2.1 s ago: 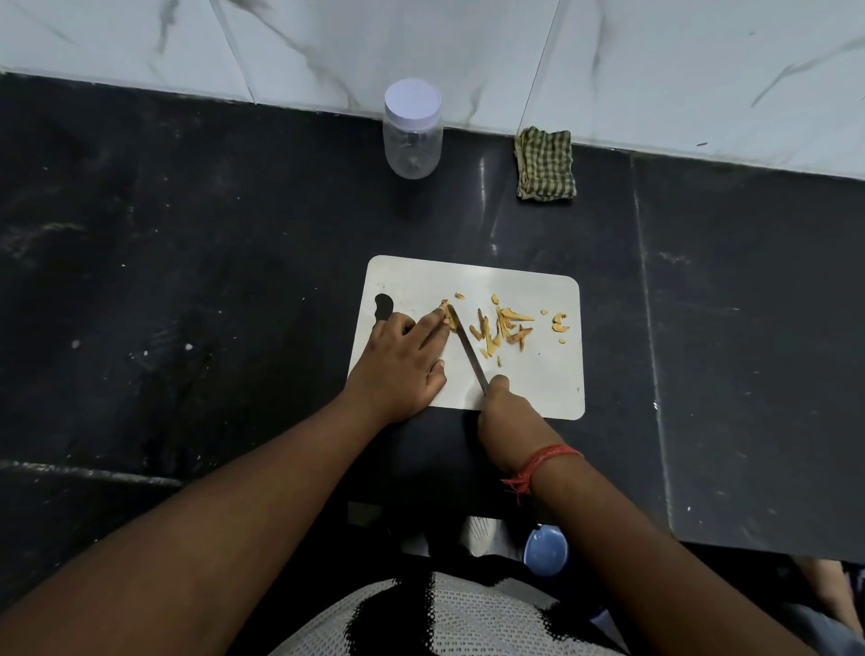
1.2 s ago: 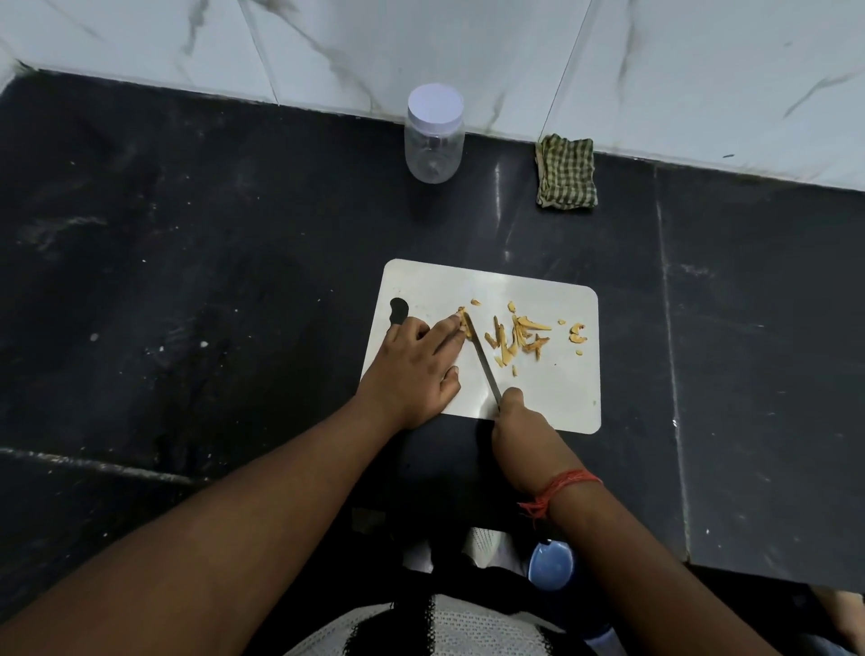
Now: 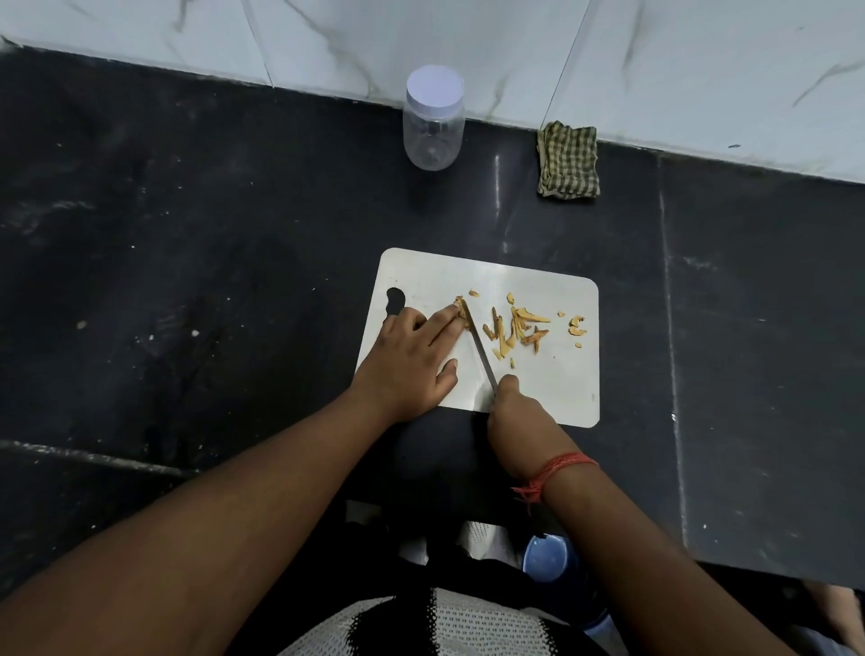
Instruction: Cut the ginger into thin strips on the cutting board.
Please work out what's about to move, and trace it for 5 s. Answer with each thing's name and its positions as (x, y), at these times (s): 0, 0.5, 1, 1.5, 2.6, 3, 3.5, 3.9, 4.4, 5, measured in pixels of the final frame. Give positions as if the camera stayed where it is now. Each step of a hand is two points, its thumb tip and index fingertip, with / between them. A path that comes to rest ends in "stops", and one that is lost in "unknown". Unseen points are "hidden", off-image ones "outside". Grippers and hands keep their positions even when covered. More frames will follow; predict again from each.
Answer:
kitchen knife: (482, 354) (490, 361) (490, 368) (498, 367) (494, 366) (485, 350) (490, 348) (489, 363) stops
right hand: (507, 407)/(501, 393) (511, 413)/(505, 402) (512, 424)/(506, 414) (511, 413)/(514, 411) (516, 415)/(511, 406) (501, 406)/(499, 385) (514, 399)/(513, 377) (513, 415)/(505, 405) (509, 412)/(504, 402) (516, 425)/(506, 415)

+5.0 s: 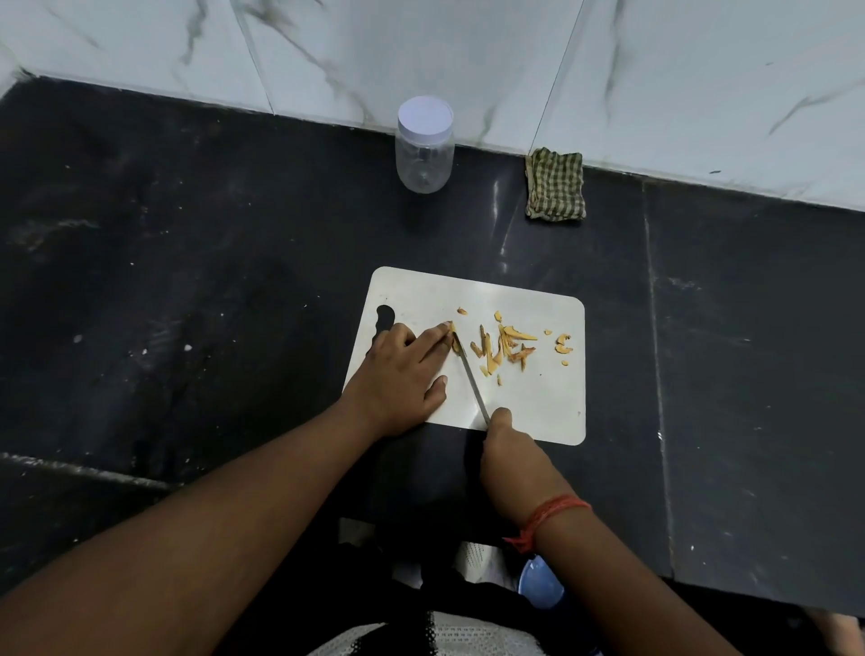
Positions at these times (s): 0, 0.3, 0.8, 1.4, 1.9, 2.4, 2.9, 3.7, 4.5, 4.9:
kitchen knife: (474, 387) (473, 381) (478, 380) (474, 379) (480, 393) (477, 388) (486, 386) (484, 357) (440, 301) (489, 302)
piece of ginger: (453, 338) (453, 341) (454, 338) (450, 333) (451, 333) (452, 330) (449, 328) (452, 328) (438, 337) (442, 358)
left hand: (443, 379)/(443, 339) (442, 380)/(444, 340) (442, 381)/(446, 338) (441, 379)/(445, 339) (440, 381)/(443, 343) (443, 381)/(443, 334) (442, 382)/(441, 332) (444, 380)/(445, 335) (421, 359)/(427, 334) (432, 359)/(437, 347)
right hand: (500, 444)/(490, 434) (493, 435)/(488, 421) (499, 433)/(493, 423) (494, 433)/(490, 419) (501, 444)/(498, 434) (504, 444)/(495, 429) (510, 430)/(509, 425) (491, 402)/(497, 403) (444, 333)/(453, 345) (481, 343)/(480, 353)

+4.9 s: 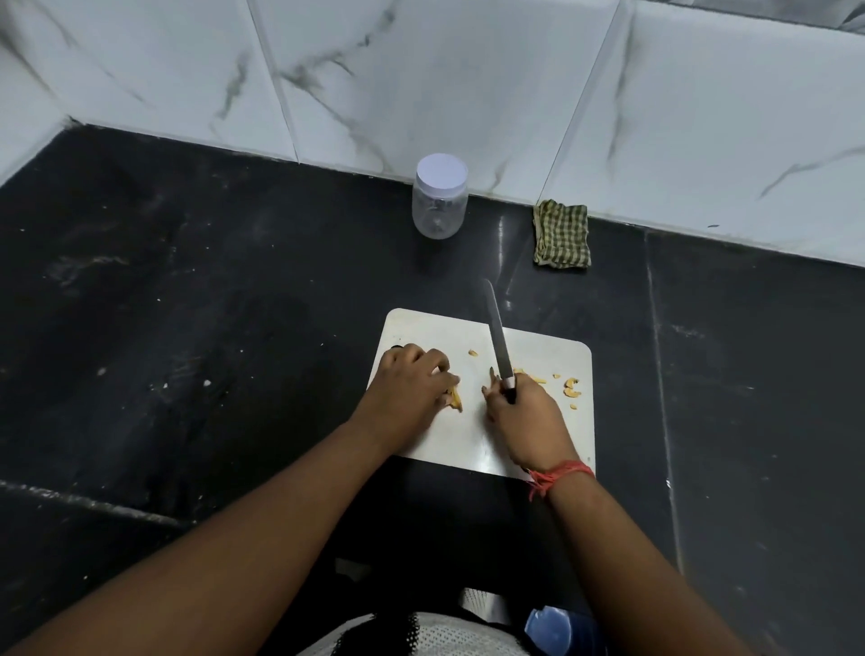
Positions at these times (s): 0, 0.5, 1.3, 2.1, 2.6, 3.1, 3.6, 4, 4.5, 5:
kitchen knife: (500, 346) (496, 384) (466, 412) (464, 411) (460, 407) (460, 410) (462, 416) (461, 420) (456, 402) (456, 415)
piece of ginger: (453, 398) (441, 396) (449, 382) (449, 382) (450, 386) (450, 384) (448, 382) stops
left hand: (443, 399)/(448, 387) (438, 391)/(433, 367) (455, 392)/(442, 356) (454, 392)/(442, 360) (437, 371)/(436, 369) (437, 368)/(437, 371) (433, 365)/(435, 373) (429, 364)/(433, 370) stops
right hand: (492, 386)/(491, 395) (493, 423)/(493, 424) (468, 454)/(473, 458) (479, 463)/(474, 458) (483, 461)/(475, 445) (483, 465)/(476, 448) (487, 475)/(480, 458) (489, 478)/(478, 461) (476, 457)/(470, 440) (482, 473)/(475, 456)

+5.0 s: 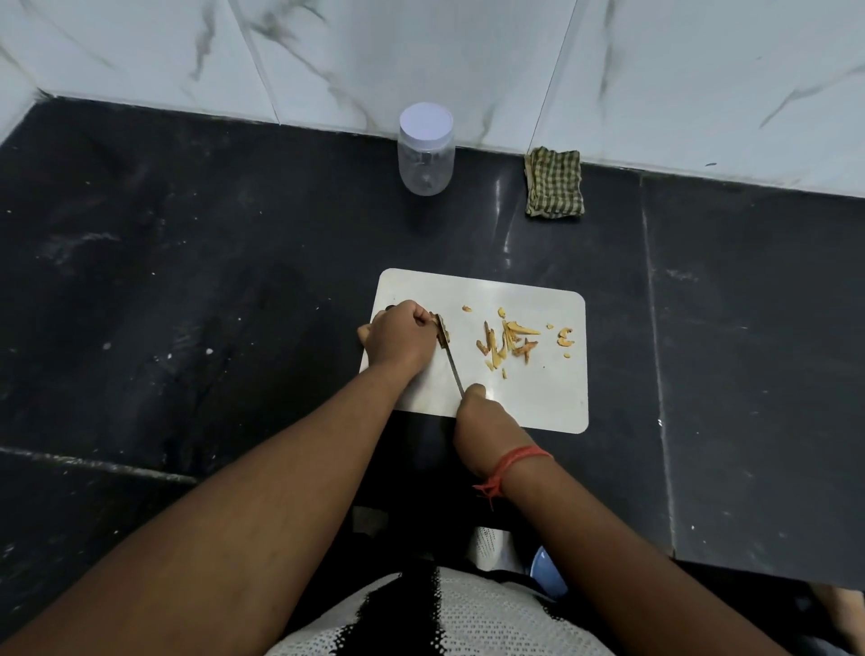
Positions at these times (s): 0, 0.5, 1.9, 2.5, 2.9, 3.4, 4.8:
kitchen knife: (453, 367) (462, 379) (463, 379) (458, 380) (468, 390) (502, 370) (453, 352)
left hand: (418, 318)/(427, 323) (421, 319)/(429, 325) (429, 319)/(429, 326) (422, 319)/(427, 326) (422, 321)/(428, 329) (426, 323)/(426, 330) (429, 335)/(429, 313)
right hand: (480, 419)/(473, 404) (489, 434)/(481, 423) (486, 434)/(479, 432) (482, 437)/(474, 427) (481, 439)/(482, 441) (498, 414)/(501, 423) (454, 394)/(461, 397)

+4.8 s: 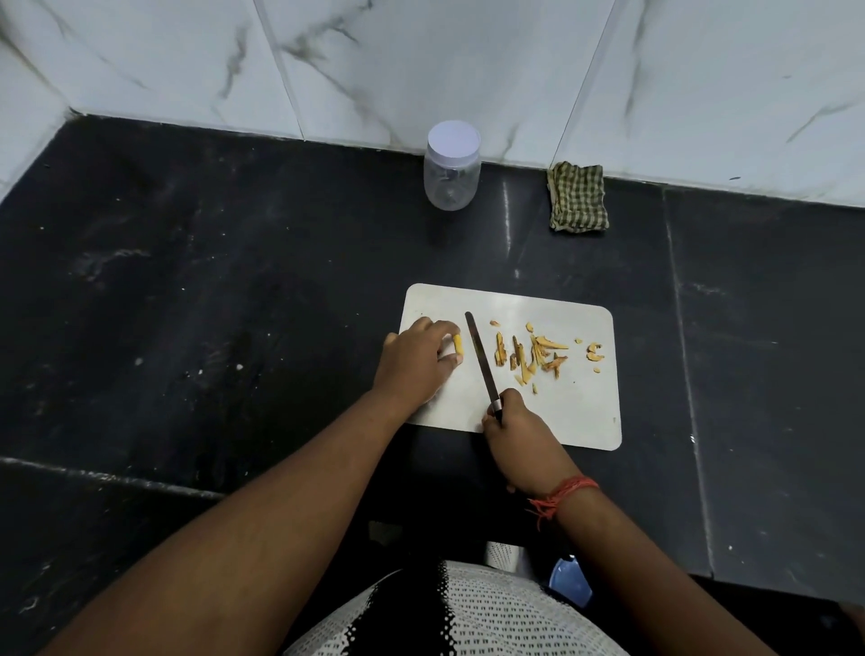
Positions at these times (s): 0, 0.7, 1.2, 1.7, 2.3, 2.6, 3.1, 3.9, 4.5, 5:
kitchen knife: (485, 369) (475, 370) (466, 363) (471, 364) (475, 374) (480, 381) (483, 389) (488, 396) stops
left hand: (458, 351)/(457, 329) (459, 349)/(452, 337) (457, 350)/(450, 345) stops
right hand: (487, 412)/(494, 415) (484, 412)/(486, 410) (487, 420)/(481, 403) (493, 414)/(488, 397) (500, 424)/(496, 404) (505, 435)/(500, 414) (512, 443)/(505, 425) (519, 451)/(510, 438) (524, 449)/(514, 435) (508, 450)/(505, 444)

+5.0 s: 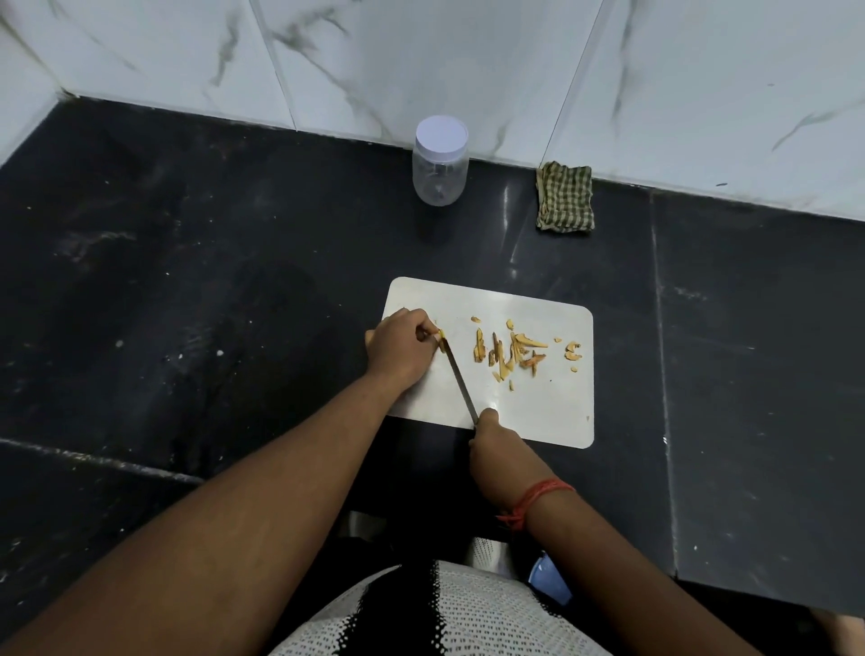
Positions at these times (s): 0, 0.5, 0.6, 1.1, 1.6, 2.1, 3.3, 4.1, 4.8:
kitchen knife: (464, 388) (458, 366) (457, 366) (453, 362) (456, 382) (478, 385) (500, 363) (467, 367) (462, 363)
left hand: (432, 333)/(433, 337) (435, 331)/(434, 334) (436, 331)/(433, 334) (434, 332)/(433, 335) (431, 332)/(433, 338) (431, 331)/(431, 337) (436, 336)/(432, 333) (445, 348)/(437, 325) (435, 345)/(435, 326)
right hand: (481, 443)/(478, 436) (468, 408)/(469, 402) (468, 408)/(468, 403) (474, 411)/(469, 398) (480, 438)/(473, 418) (504, 432)/(497, 422) (496, 403)/(502, 410) (470, 406)/(478, 407) (467, 403)/(474, 404)

